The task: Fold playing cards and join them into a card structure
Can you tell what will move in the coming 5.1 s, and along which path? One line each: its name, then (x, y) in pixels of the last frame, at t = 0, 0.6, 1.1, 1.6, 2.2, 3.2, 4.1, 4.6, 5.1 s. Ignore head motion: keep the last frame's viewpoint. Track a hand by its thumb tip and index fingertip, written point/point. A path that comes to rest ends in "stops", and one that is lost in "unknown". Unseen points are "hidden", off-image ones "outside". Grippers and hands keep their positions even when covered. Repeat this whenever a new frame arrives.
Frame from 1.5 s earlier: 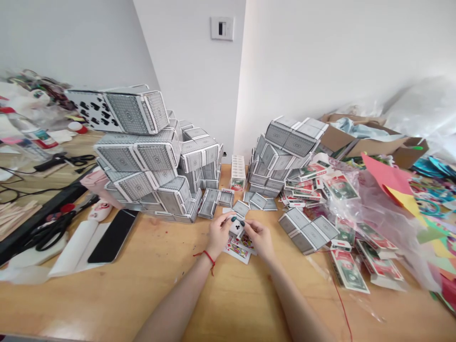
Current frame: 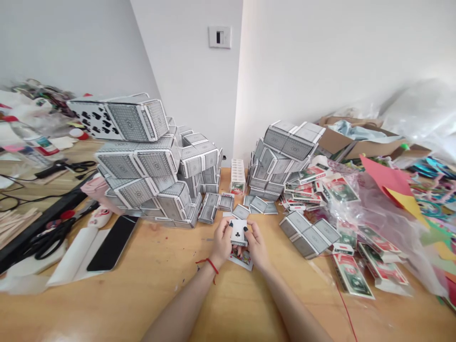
right hand: (244, 229)/(243, 226) (245, 232)/(244, 231) (246, 231)/(246, 230) (245, 228)/(239, 238) (242, 229)/(238, 229) (241, 234)/(238, 235) (246, 229)/(243, 228) (246, 229)/(243, 223) (249, 228)/(246, 222)

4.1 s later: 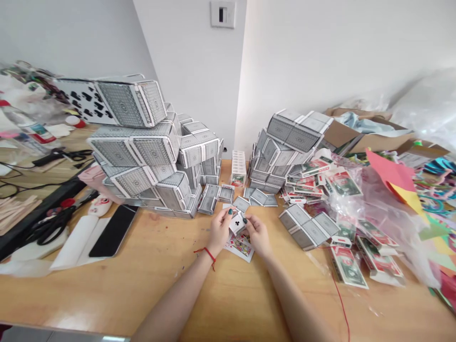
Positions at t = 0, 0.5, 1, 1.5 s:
left hand: (232, 215)/(236, 210) (234, 219)/(237, 213) (233, 216)/(236, 212) (236, 217)/(238, 219)

